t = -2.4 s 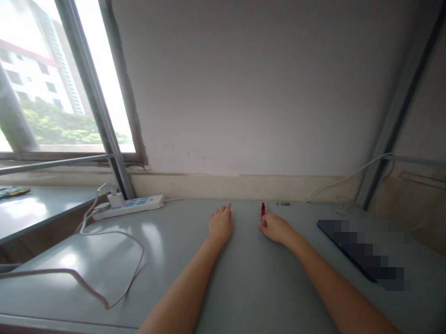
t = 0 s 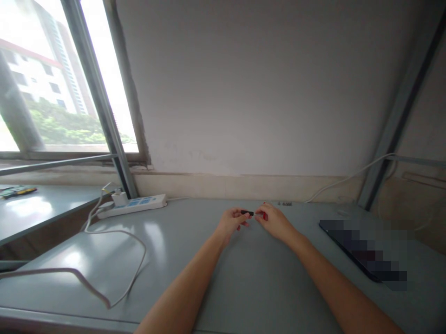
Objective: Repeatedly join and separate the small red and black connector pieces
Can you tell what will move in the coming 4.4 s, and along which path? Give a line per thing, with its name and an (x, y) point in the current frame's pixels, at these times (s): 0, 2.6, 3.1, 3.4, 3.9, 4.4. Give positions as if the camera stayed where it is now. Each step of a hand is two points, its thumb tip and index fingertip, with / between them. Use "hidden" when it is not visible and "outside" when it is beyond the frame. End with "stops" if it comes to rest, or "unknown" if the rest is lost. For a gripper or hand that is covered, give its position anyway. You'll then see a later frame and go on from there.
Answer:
small black connector sleeve: (247, 212) (264, 222) (264, 222) (264, 222) (264, 222) (260, 223)
left hand: (251, 213)/(250, 213) (253, 226)/(253, 222) (253, 226)/(253, 222) (254, 226)/(254, 220) (263, 230)/(265, 215) (257, 225)/(258, 224)
right hand: (256, 216)/(254, 215) (329, 230)/(339, 217) unknown

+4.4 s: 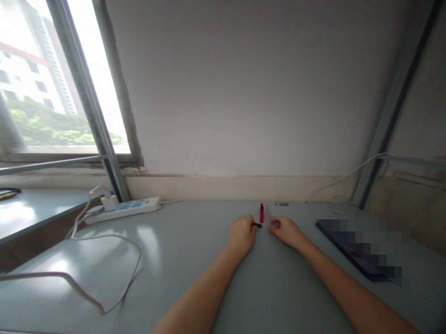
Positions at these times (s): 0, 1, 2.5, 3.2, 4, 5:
small black connector sleeve: (257, 225) (266, 222) (250, 218) (224, 215) hidden (226, 214)
small red connector sleeve: (262, 216) (262, 216) (262, 216) (262, 216) (262, 216) (255, 223)
left hand: (254, 226)/(255, 225) (259, 223)/(259, 222) (254, 221)/(253, 225) (226, 220)/(223, 220) (236, 212)/(232, 201) (251, 222)/(251, 222)
right hand: (268, 226)/(269, 224) (272, 225)/(268, 226) (261, 232)/(256, 220) (265, 231)/(258, 228) (269, 233)/(266, 224) (265, 231)/(263, 222)

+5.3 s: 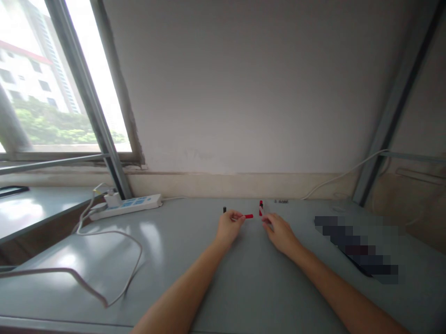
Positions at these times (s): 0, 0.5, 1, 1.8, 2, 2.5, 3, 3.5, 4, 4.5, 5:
small red connector sleeve: (249, 216) (247, 216) (247, 213) (250, 208) (257, 213) (258, 215) (253, 219) (240, 212) (232, 212) stops
left hand: (244, 217)/(243, 219) (243, 215)/(242, 216) (243, 212)/(243, 213) (249, 220)/(247, 203) (253, 224)/(255, 210) (250, 234)/(256, 209) (248, 225)/(254, 212) (229, 217)/(223, 211) (227, 218)/(225, 218) stops
right hand: (265, 224)/(261, 221) (266, 217)/(265, 217) (265, 217)/(265, 216) (267, 216)/(265, 210) (266, 217)/(263, 211) (262, 220)/(258, 213) (259, 224)/(255, 223) (242, 219)/(241, 219) (233, 218)/(232, 217) (232, 217)/(233, 215) (249, 225)/(249, 221)

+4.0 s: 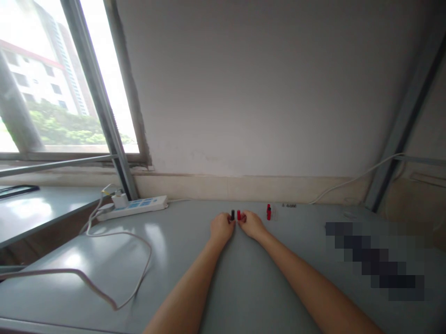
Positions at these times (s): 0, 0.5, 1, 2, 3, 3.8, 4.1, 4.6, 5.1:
small red connector sleeve: (269, 215) (269, 215) (268, 215) (267, 215) (255, 221) (260, 223) (256, 223) (251, 214) (244, 213)
left hand: (233, 221)/(231, 221) (234, 220)/(231, 220) (237, 222)/(233, 221) (265, 217)/(267, 214) (250, 222)/(251, 223) (256, 223)/(256, 223) (252, 217)/(250, 218) (236, 209)/(237, 212) (239, 210)/(238, 215)
right hand: (240, 221)/(238, 220) (238, 220)/(239, 218) (257, 228)/(256, 224) (273, 229)/(270, 220) (270, 215)/(267, 216) (264, 217)/(266, 220) (259, 228)/(258, 226) (250, 220)/(250, 218) (243, 218)/(245, 218)

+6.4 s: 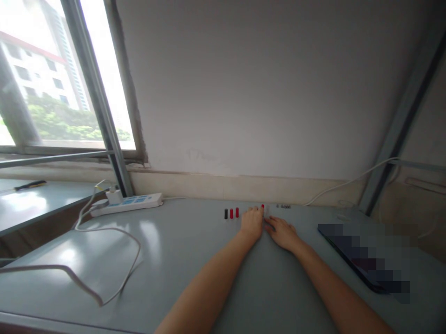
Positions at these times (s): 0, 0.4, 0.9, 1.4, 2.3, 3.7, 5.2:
small black connector sleeve: hidden (257, 220) (248, 220) (247, 219) (249, 224) (245, 212) (245, 212)
small red connector sleeve: (263, 207) (263, 207) (263, 207) (263, 207) (263, 207) (263, 209) (256, 229)
left hand: (260, 216)/(263, 211) (254, 221)/(257, 220) (244, 222)/(242, 220) (243, 221)/(241, 219) (248, 217)/(244, 217) (246, 224)/(249, 224) (248, 231)/(254, 219)
right hand: (266, 225)/(263, 218) (265, 224)/(262, 217) (264, 218)/(261, 217) (264, 212)/(265, 214) (251, 230)/(254, 227) (262, 215)/(261, 219) (258, 233)/(259, 236)

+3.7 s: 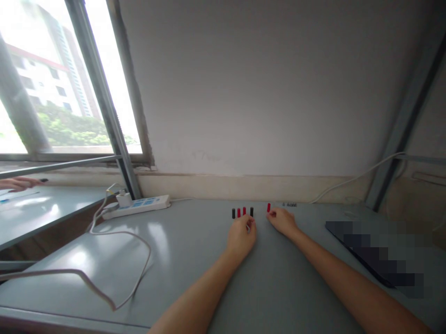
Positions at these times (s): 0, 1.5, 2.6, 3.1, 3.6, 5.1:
small red connector sleeve: (268, 208) (263, 228) (257, 217) (257, 218) (261, 218) (261, 215)
right hand: (268, 214)/(267, 218) (265, 232)/(266, 234) (265, 225)/(264, 228) (265, 226)/(262, 221) (264, 224)/(263, 222) (269, 220)/(267, 219)

